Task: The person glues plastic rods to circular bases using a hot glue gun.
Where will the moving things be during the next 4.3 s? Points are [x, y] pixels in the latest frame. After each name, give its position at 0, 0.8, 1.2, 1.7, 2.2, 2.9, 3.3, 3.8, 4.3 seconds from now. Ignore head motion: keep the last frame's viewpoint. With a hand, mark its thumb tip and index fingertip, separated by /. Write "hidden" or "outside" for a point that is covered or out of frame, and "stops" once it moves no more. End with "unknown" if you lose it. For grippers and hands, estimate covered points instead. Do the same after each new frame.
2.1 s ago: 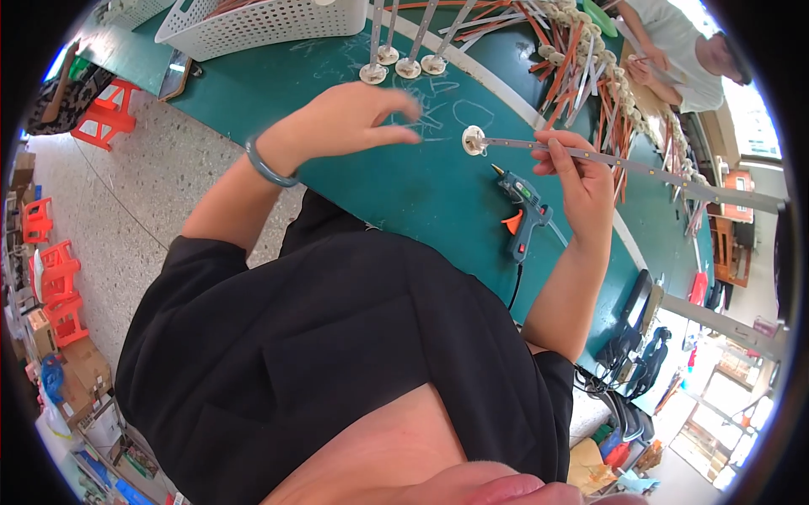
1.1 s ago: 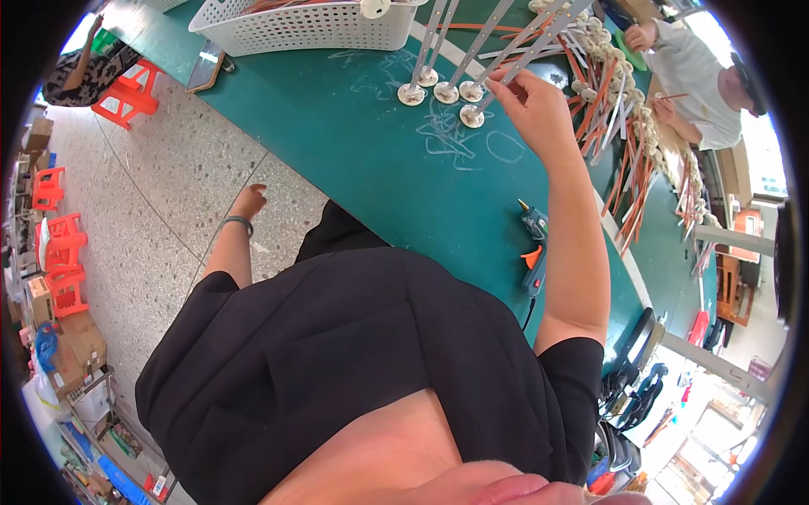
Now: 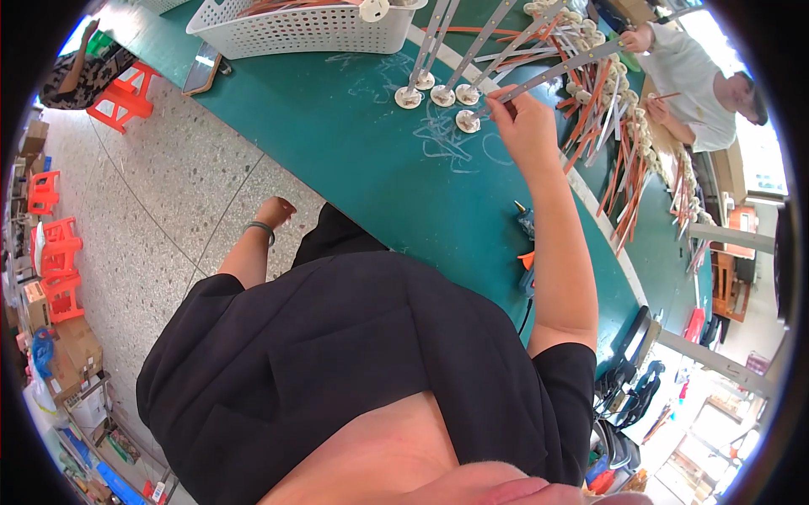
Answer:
gray and orange rod with round white base: [544, 77] [545, 95] [566, 141] [548, 76] [533, 66] [548, 99] [556, 94] [540, 74] [536, 66]
left hand: [293, 212]/[293, 212] [300, 198]/[309, 179] [419, 213]/[452, 190] [237, 93]/[247, 112] [323, 96]/[333, 115] [441, 170]/[450, 126] [437, 152]/[422, 160] [389, 111]/[382, 141] [401, 124]/[393, 150]
right hand: [491, 104]/[493, 100] [490, 128]/[487, 120] [501, 162]/[495, 154] [494, 96]/[493, 93] [485, 98]/[487, 96] [480, 134]/[475, 127] [486, 130]/[481, 124] [481, 109]/[480, 103] [483, 107]/[482, 100]

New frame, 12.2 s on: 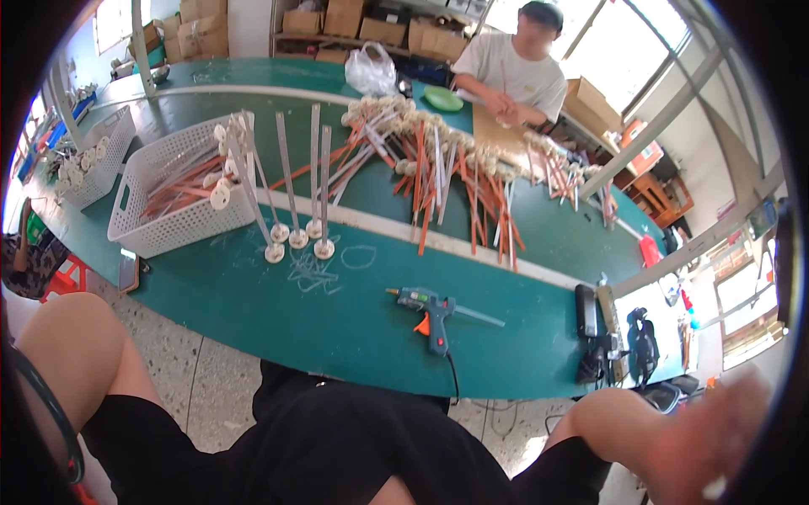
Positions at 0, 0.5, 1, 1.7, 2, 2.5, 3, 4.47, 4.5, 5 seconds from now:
gray and orange rod with round white base: hidden hidden hidden hidden [195, 190] [134, 225] [316, 242] [342, 252] [343, 254] [300, 258]
teal hot glue gun with orange trigger: [431, 311] [431, 311] [431, 311] [431, 311] [431, 311] [437, 304] [457, 270] [442, 276] stops

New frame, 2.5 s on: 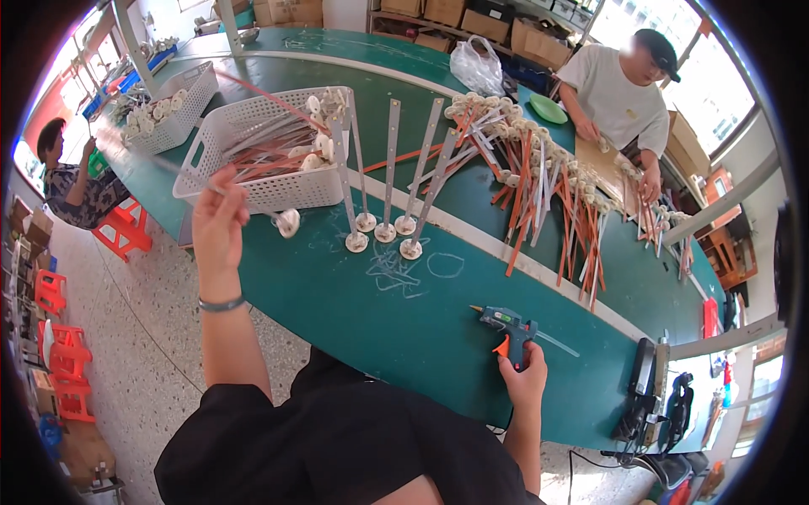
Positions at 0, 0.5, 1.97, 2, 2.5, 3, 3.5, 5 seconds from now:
gray and orange rod with round white base: [209, 186] [410, 245] [431, 259] [432, 261] [387, 257] [431, 266] [434, 254] [435, 237]
teal hot glue gun with orange trigger: [512, 331] [543, 303] [526, 305] [525, 305] [521, 301] [518, 308] [476, 323] [457, 318]
left hand: [238, 190]/[232, 173] [430, 289]/[433, 285] [432, 288]/[429, 286] [432, 290]/[429, 287] [422, 296]/[423, 291] [429, 301]/[422, 297] [423, 290]/[413, 285] [419, 285]/[417, 279]
right hand: [500, 360]/[523, 345] [526, 318]/[527, 318] [517, 312]/[510, 315] [516, 313]/[509, 315] [507, 313]/[504, 311] [500, 317]/[499, 312] [468, 341]/[463, 329] [445, 334]/[446, 328]

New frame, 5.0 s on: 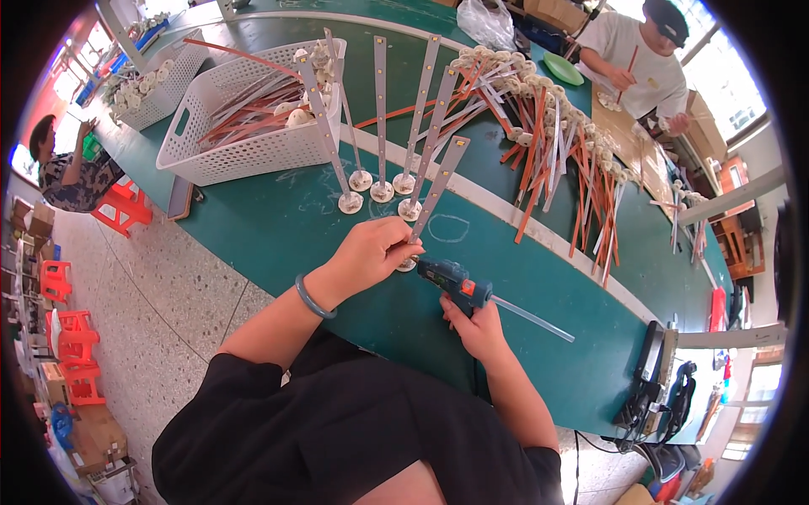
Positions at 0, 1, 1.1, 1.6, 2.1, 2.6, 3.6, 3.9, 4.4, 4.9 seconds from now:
gray and orange rod with round white base: [434, 197] [412, 201] [409, 199] [405, 195] [403, 208] [276, 137] [276, 116] stops
gray and orange rod with round white base: [247, 56] [247, 56] [247, 56] [247, 56] [247, 56] [247, 56] [247, 56] [257, 49] [116, 104] [404, 181]
teal hot glue gun with orange trigger: [459, 287] [456, 283] [456, 283] [456, 285] [463, 280] [486, 279] stops
left hand: [415, 251]/[413, 244] [408, 250]/[414, 246] [408, 250]/[414, 246] [408, 250]/[413, 246] [403, 251]/[409, 246] [305, 177]/[310, 170] [252, 94]/[248, 95] [288, 55]/[290, 63] [100, 109]/[115, 93] [405, 232]/[398, 224]
right hand: [444, 305]/[446, 298] [442, 304]/[446, 294] [445, 303]/[446, 295] [445, 304]/[446, 299] [448, 302]/[450, 295] [484, 297]/[471, 291] [482, 299]/[471, 291] [484, 297]/[471, 288] [481, 301]/[467, 292] [472, 295]/[466, 285]

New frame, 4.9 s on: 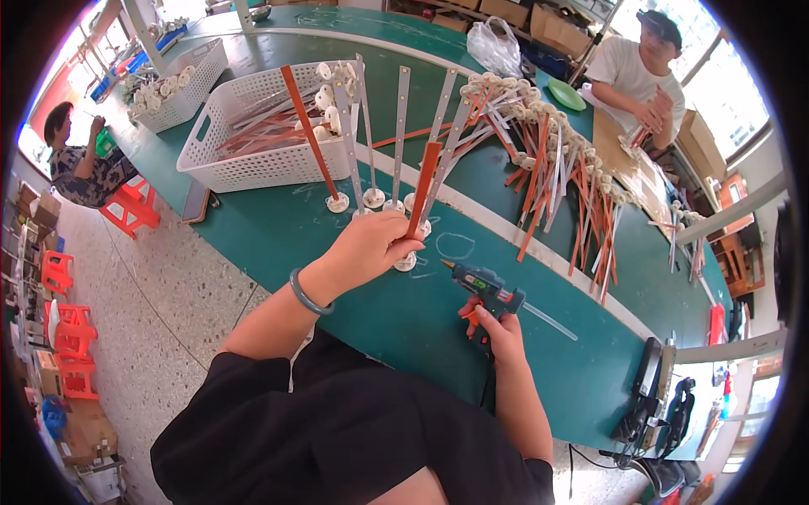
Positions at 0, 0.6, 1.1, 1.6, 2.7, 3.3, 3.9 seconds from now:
gray and orange rod with round white base: [420, 199] [434, 200] [430, 185] [409, 197] [426, 209] [410, 236] [320, 160]
teal hot glue gun with orange trigger: [487, 292] [454, 286] [455, 285] [463, 286] [459, 283] [465, 283] [476, 281]
left hand: [418, 247]/[412, 240] [420, 251]/[408, 245] [421, 247]/[407, 243] [406, 244]/[409, 241] [411, 252]/[413, 250] [399, 261]/[404, 259] [335, 209]/[339, 205]
right hand: [477, 309]/[471, 300] [440, 304]/[441, 300] [443, 302]/[445, 303] [453, 304]/[450, 300] [446, 300]/[448, 299] [453, 296]/[449, 300] [472, 295]/[460, 294]

